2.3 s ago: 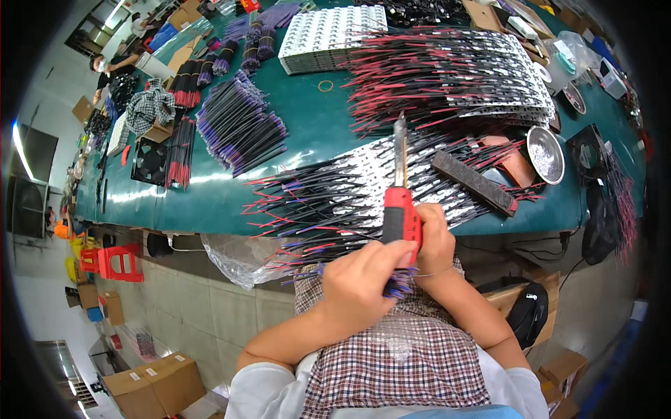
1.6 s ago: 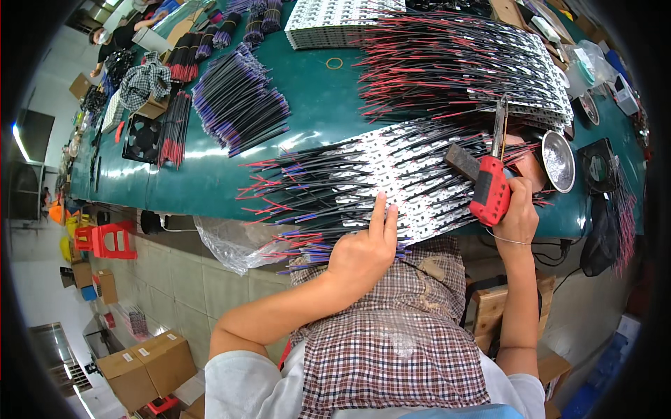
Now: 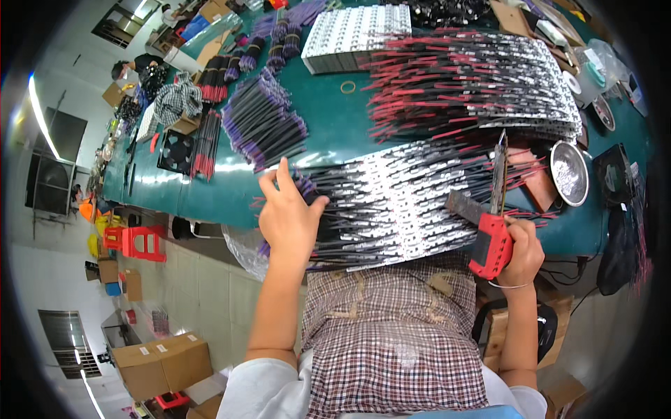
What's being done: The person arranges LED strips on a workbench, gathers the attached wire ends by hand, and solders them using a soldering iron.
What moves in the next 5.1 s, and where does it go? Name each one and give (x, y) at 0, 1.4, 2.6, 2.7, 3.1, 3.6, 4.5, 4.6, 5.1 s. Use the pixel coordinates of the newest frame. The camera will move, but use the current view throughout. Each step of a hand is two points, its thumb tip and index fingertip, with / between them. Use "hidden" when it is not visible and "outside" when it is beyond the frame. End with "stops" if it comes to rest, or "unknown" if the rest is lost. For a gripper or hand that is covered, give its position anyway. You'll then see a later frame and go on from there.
red and black soldering iron: (494, 233) (489, 237) (493, 235) (494, 235) (499, 231) (500, 235) (539, 250) (547, 263) (504, 227)
handful of black wires with blue-purple tips: (298, 199) (346, 223) (346, 214) (332, 219) (315, 217) (230, 230) (351, 130) (346, 132) (367, 142)
white LED strip panel with attached wires: (393, 205) (408, 206) (405, 209) (400, 210) stops
left hand: (322, 199)/(284, 164) (393, 211)/(386, 166) (380, 189)/(376, 158) (365, 196)/(359, 164) (341, 199)/(326, 170) (257, 203)/(248, 172) (373, 102)/(383, 119) (363, 111)/(368, 127) (376, 142)/(365, 139)
right hand: (498, 237)/(510, 228) (495, 239)/(508, 231) (496, 239)/(508, 232) (497, 239)/(509, 231) (498, 235)/(512, 227) (500, 239)/(514, 229) (512, 243)/(532, 232) (512, 252)/(532, 236) (474, 263)/(488, 233)

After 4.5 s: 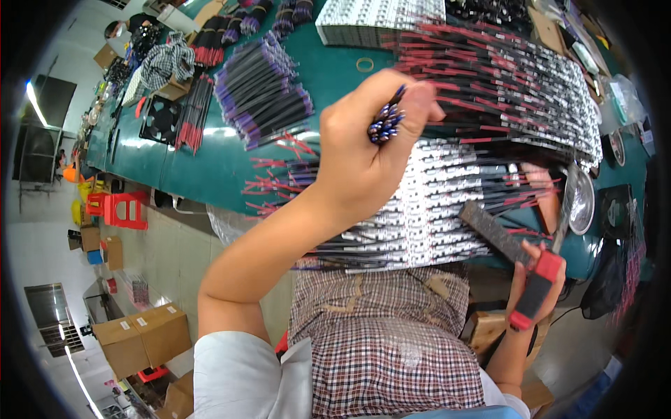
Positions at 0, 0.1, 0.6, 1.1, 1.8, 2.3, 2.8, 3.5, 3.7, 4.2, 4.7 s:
red and black soldering iron: (543, 274) (548, 289) (518, 250) (496, 233) (484, 226) (480, 222) (487, 230) (481, 232) (481, 235) stops
handful of black wires with blue-purple tips: (385, 124) (368, 118) (383, 128) (392, 148) (405, 150) (411, 151) (414, 152) (414, 153) stops
left hand: (423, 96)/(424, 115) (394, 97)/(394, 115) (394, 130)/(380, 123) (394, 154)/(383, 147) (397, 160)/(387, 152) (399, 161)/(387, 154) (400, 161)/(389, 155) (401, 161)/(393, 155) (400, 164)/(393, 157) stops
right hand: (518, 261)/(540, 254) (517, 270)/(540, 260) (486, 284)/(498, 249) (465, 260)/(476, 237) (456, 251)/(464, 238) (454, 247)/(461, 232) (459, 254)/(465, 242) (455, 253)/(464, 242) (454, 256)/(463, 244) stops

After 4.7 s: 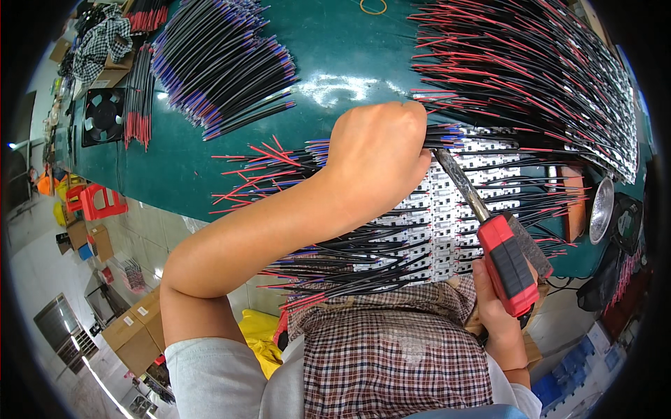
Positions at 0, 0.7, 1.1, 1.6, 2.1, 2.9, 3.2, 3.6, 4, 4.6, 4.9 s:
red and black soldering iron: (500, 241) (522, 249) (525, 252) (507, 259) (502, 258) (505, 268) (503, 268) (499, 268) (499, 268) (514, 280) (489, 274)
handful of black wires with blue-purple tips: (431, 136) (424, 123) (441, 108) (424, 154) (433, 157) (440, 159) (439, 159) (441, 163) (444, 167) (449, 166) (416, 160)
left hand: (414, 147)/(402, 135) (425, 134)/(411, 119) (426, 120)/(422, 101) (416, 168)/(405, 148) (419, 172)/(406, 156) (424, 174)/(409, 161) (424, 174)/(408, 161) (425, 175)/(411, 164) (425, 178)/(415, 166) (425, 179)/(416, 162) (414, 176)/(413, 152)
right hand: (475, 263)/(486, 252) (487, 271)/(497, 255) (488, 277)/(500, 263) (480, 279)/(492, 265) (476, 276)/(491, 269) (474, 280)/(489, 271) (476, 282)/(490, 275) (473, 283)/(485, 274) (471, 284)/(484, 272) (481, 291)/(490, 283) (470, 293)/(485, 284)

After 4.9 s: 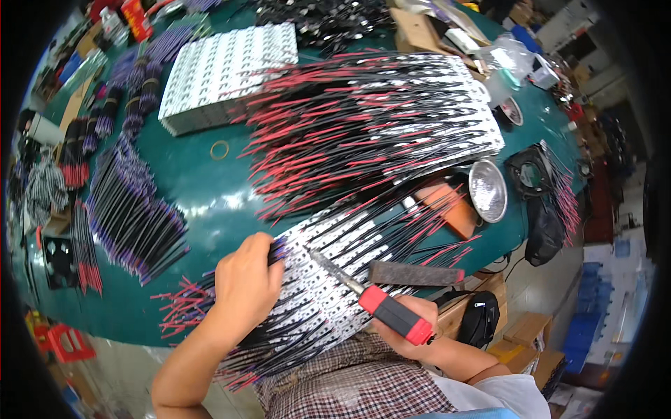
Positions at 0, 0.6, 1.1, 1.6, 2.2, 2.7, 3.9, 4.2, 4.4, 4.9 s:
red and black soldering iron: (381, 305) (405, 300) (400, 301) (390, 302) (391, 304) (393, 306) (410, 301) (420, 297) (426, 300) (408, 312)
handful of black wires with blue-purple tips: (273, 252) (274, 260) (287, 262) (296, 259) (299, 257) (295, 252) (298, 248) (285, 242) (275, 239) (298, 269)
left hand: (277, 264)/(267, 248) (281, 260)/(267, 252) (288, 270)/(274, 262) (293, 272)/(278, 265) (292, 270)/(280, 265) (290, 266)/(279, 260) (290, 264)/(281, 254) (280, 253)/(273, 245) (272, 250)/(263, 237) (297, 282)/(283, 275)
right hand: (374, 326)/(380, 313) (384, 323)/(390, 312) (383, 325)/(382, 314) (377, 324)/(379, 317) (377, 326)/(380, 317) (379, 328)/(379, 317) (386, 326)/(390, 316) (396, 327)/(399, 319) (399, 329)/(402, 320) (390, 335)/(389, 323)

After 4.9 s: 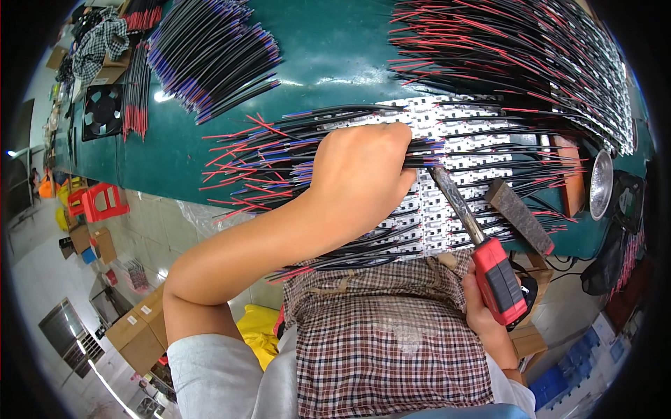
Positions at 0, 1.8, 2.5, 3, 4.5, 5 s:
red and black soldering iron: (493, 261) (484, 262) (504, 270) (506, 275) (486, 276) (486, 274)
handful of black wires with blue-purple tips: (413, 153) (423, 154) (422, 148) (414, 156) (420, 175) (420, 171)
left hand: (404, 168)/(391, 153) (406, 169)/(396, 157) (409, 163)/(399, 145) (406, 161)/(414, 139) (407, 189)/(394, 173) (405, 185)/(394, 168)
right hand: (463, 277)/(470, 264) (459, 275)/(467, 265) (466, 282)/(475, 274) stops

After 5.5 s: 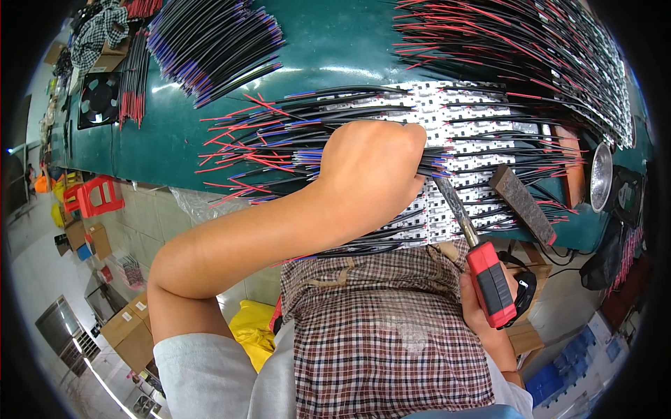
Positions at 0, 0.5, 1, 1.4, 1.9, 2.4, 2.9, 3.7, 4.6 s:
red and black soldering iron: (484, 264) (492, 269) (489, 262) (482, 258) (502, 265) (502, 264) (498, 259) (482, 253) (488, 259)
handful of black wires with blue-purple tips: (426, 161) (427, 159) (425, 158) (428, 159) (426, 156) (403, 103) (401, 181) (406, 158) (419, 159)
left hand: (408, 174)/(399, 156) (408, 174)/(399, 155) (407, 175)/(397, 158) (411, 175)/(398, 159) (411, 169)/(399, 157) (398, 106)/(396, 101) (407, 187)/(396, 179) (404, 168)/(394, 152) (412, 168)/(402, 156)

